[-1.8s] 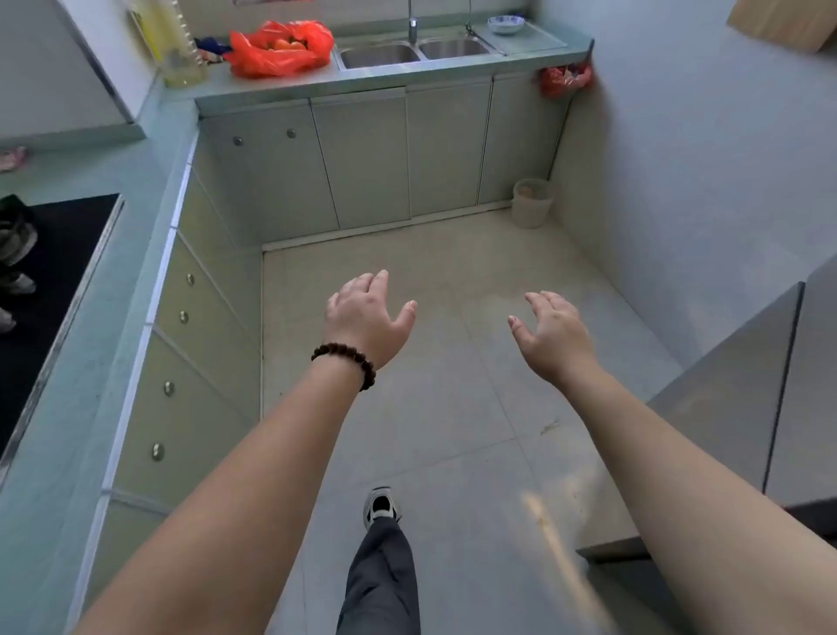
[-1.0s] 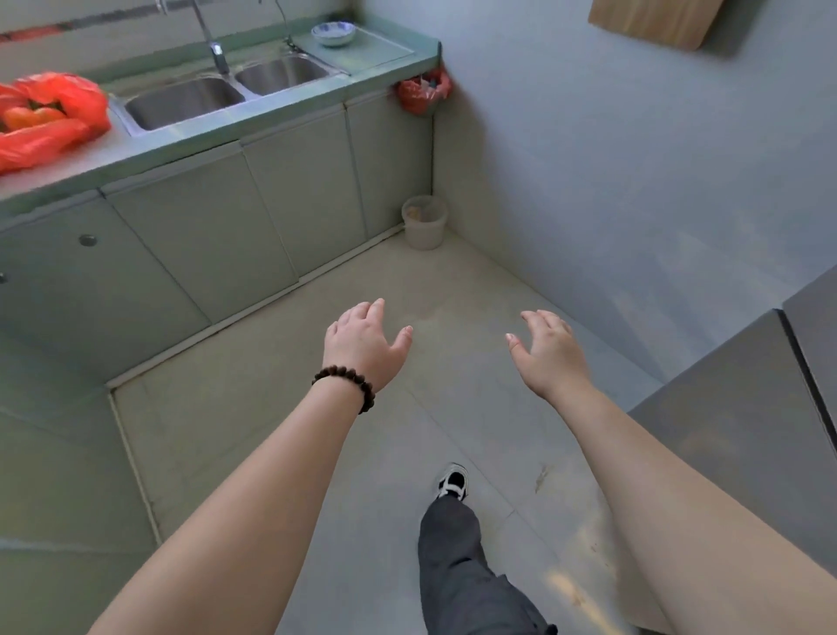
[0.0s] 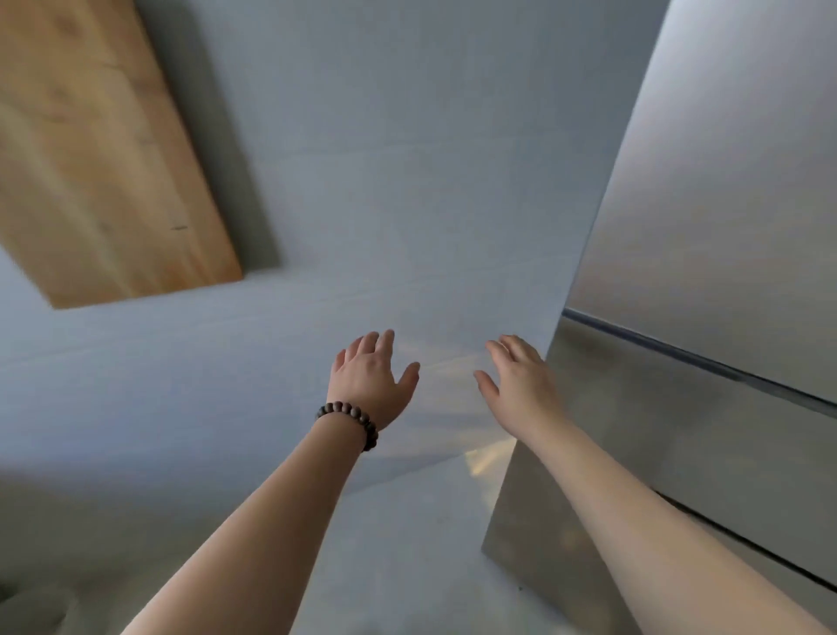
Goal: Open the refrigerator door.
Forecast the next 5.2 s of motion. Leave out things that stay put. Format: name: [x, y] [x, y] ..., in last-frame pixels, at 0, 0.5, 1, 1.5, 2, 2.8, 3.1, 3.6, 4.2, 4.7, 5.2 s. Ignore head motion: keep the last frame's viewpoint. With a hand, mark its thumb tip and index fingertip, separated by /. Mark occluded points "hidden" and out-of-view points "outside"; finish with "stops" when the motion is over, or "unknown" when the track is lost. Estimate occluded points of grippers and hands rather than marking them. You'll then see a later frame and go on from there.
upper refrigerator door: [730, 196] [801, 9] outside outside hidden hidden hidden hidden hidden hidden hidden
left hand: [415, 358]/[389, 325] [455, 271]/[450, 236] [482, 292]/[479, 255] [477, 306]/[475, 265] [592, 339]/[593, 279] outside unknown
right hand: [480, 371]/[492, 345] [576, 250]/[580, 221] [580, 251]/[579, 218] [554, 304]/[570, 267] [621, 476]/[645, 428] unknown

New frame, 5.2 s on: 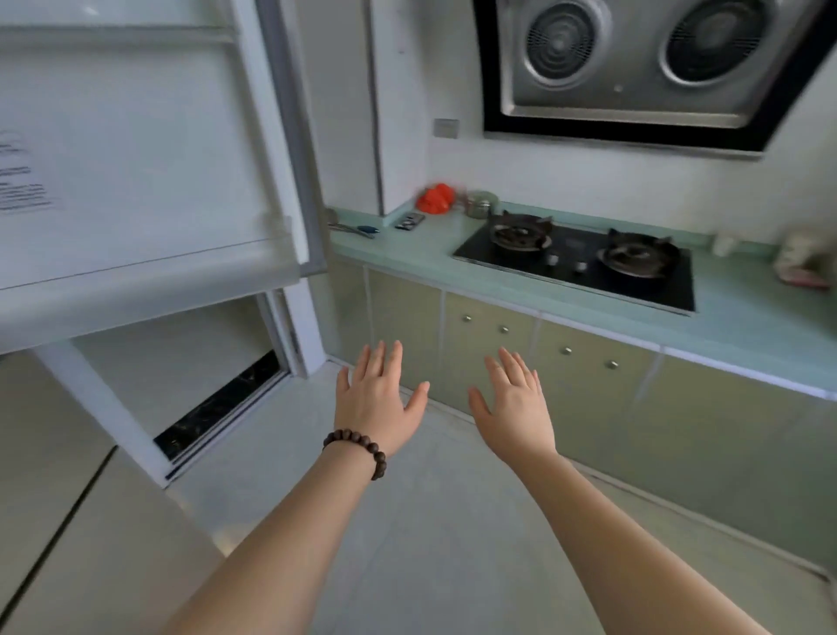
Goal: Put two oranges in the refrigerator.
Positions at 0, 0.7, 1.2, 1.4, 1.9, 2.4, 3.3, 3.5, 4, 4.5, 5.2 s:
left hand: [422, 377]/[394, 336] outside/[815, 569] outside outside outside outside outside outside unknown
right hand: [473, 385]/[489, 354] outside outside outside outside outside outside outside unknown

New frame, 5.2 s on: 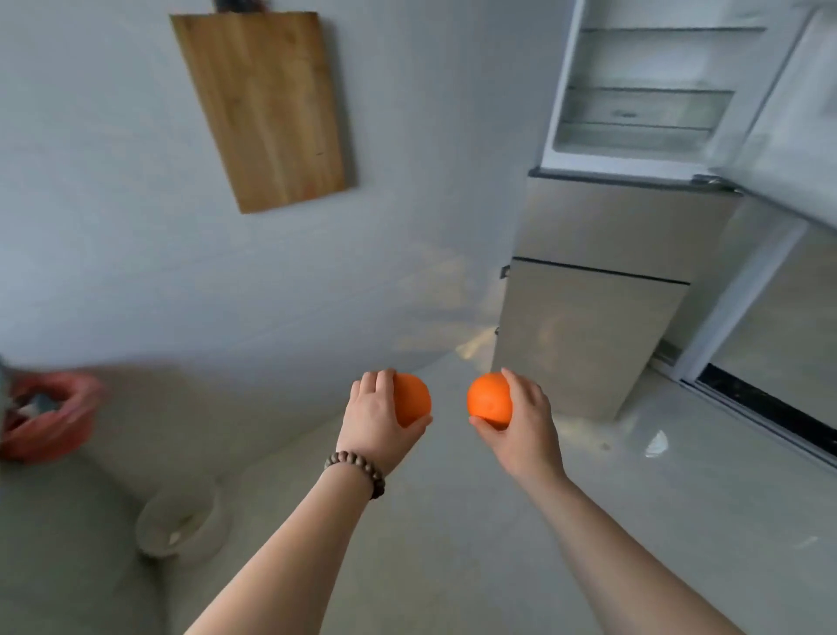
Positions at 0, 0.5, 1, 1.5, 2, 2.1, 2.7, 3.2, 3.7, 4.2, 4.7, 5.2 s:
small flat orange: [407, 399] [544, 284] [562, 215] [584, 129] [634, 73] [639, 69] [644, 76] [651, 73] [651, 70] [648, 71] [648, 71] hidden
large orange: [492, 399] [615, 296] [621, 228] [630, 141] [674, 79] [682, 75] [673, 75] [680, 73] stops
left hand: [431, 411]/[393, 366] [567, 287]/[539, 252] [576, 216]/[559, 191] [593, 133]/[583, 106] [644, 75]/[629, 61] [650, 72]/[632, 56] [651, 78]/[636, 71] [655, 77]/[642, 68] [658, 74]/[640, 66] [655, 70]/[642, 54] [652, 117]/[653, 96] [701, 220]/[720, 206]
right hand: [473, 417]/[505, 367] [596, 301]/[636, 267] [603, 229]/[638, 203] [613, 143]/[642, 115] [660, 82]/[688, 65] [667, 76]/[699, 58] [663, 77]/[685, 58] [669, 82]/[690, 62] [669, 80]/[694, 58] [666, 75]/[686, 61] [653, 126]/[678, 117] [706, 226]/[739, 227]

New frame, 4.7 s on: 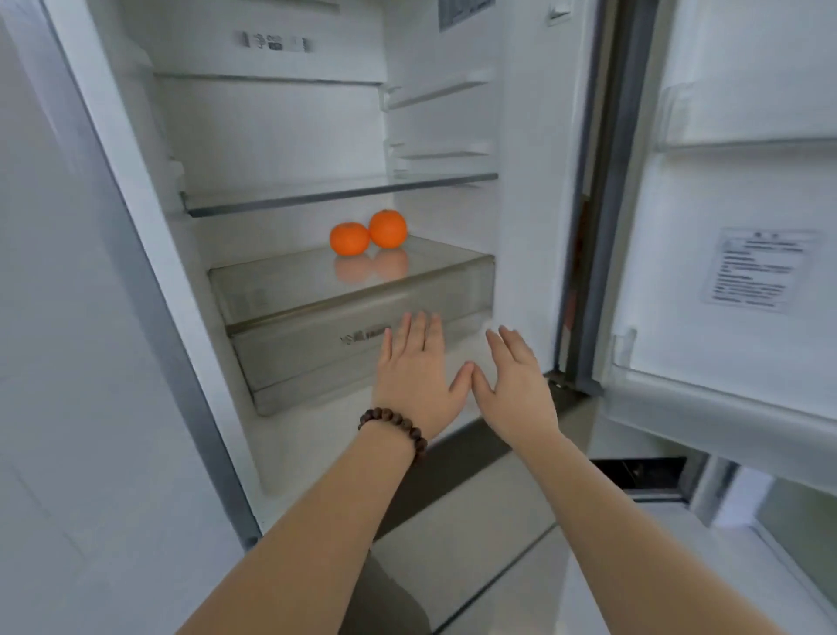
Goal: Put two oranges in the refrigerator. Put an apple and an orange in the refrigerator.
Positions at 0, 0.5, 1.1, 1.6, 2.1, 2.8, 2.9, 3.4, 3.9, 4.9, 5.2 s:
left hand: [469, 356]/[432, 306] [822, 632]/[756, 530] unknown
right hand: [469, 362]/[491, 329] outside unknown

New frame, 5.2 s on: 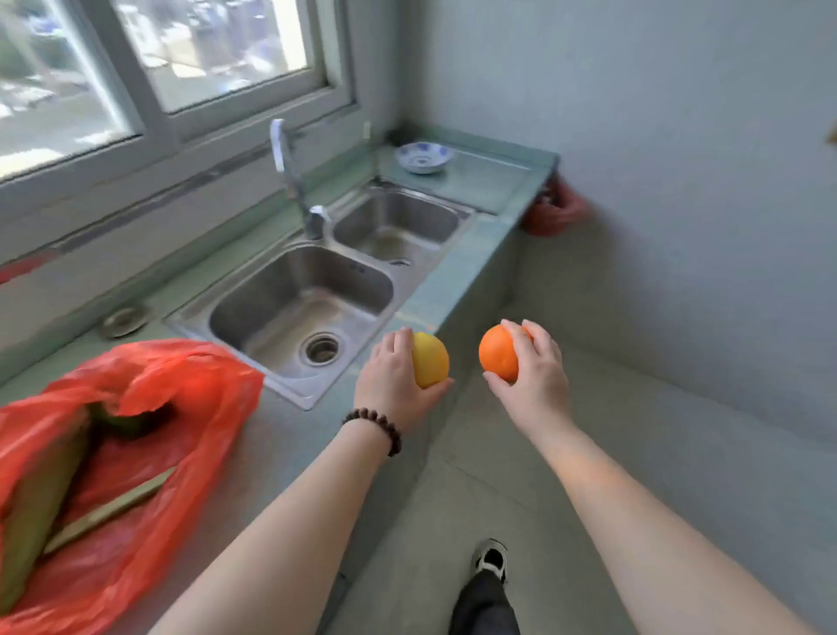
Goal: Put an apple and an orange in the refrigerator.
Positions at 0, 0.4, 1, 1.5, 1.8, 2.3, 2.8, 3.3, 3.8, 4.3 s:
round orange: [502, 352] [787, 430] outside outside outside outside hidden hidden outside outside
yellow apple: [425, 360] [683, 388] outside outside outside outside outside outside outside outside
left hand: [452, 377]/[410, 329] [715, 419]/[678, 349] outside outside outside outside outside outside outside outside
right hand: [487, 372]/[504, 320] [761, 440]/[821, 397] outside outside outside outside unknown

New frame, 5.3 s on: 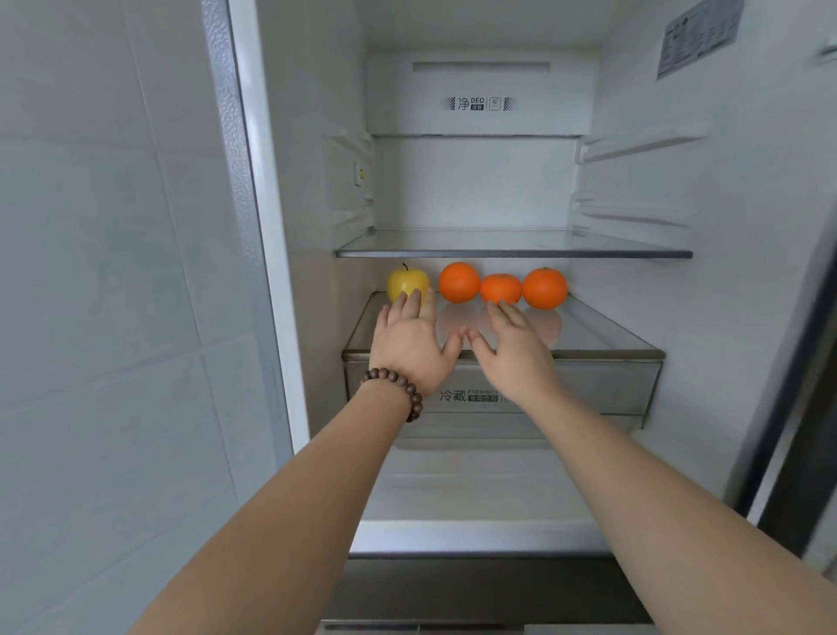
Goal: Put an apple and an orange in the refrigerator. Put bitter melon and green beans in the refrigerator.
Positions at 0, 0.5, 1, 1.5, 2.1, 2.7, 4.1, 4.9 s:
left hand: [460, 326]/[425, 284] [457, 490]/[435, 418] outside unknown
right hand: [469, 329]/[491, 298] [509, 499]/[551, 458] unknown

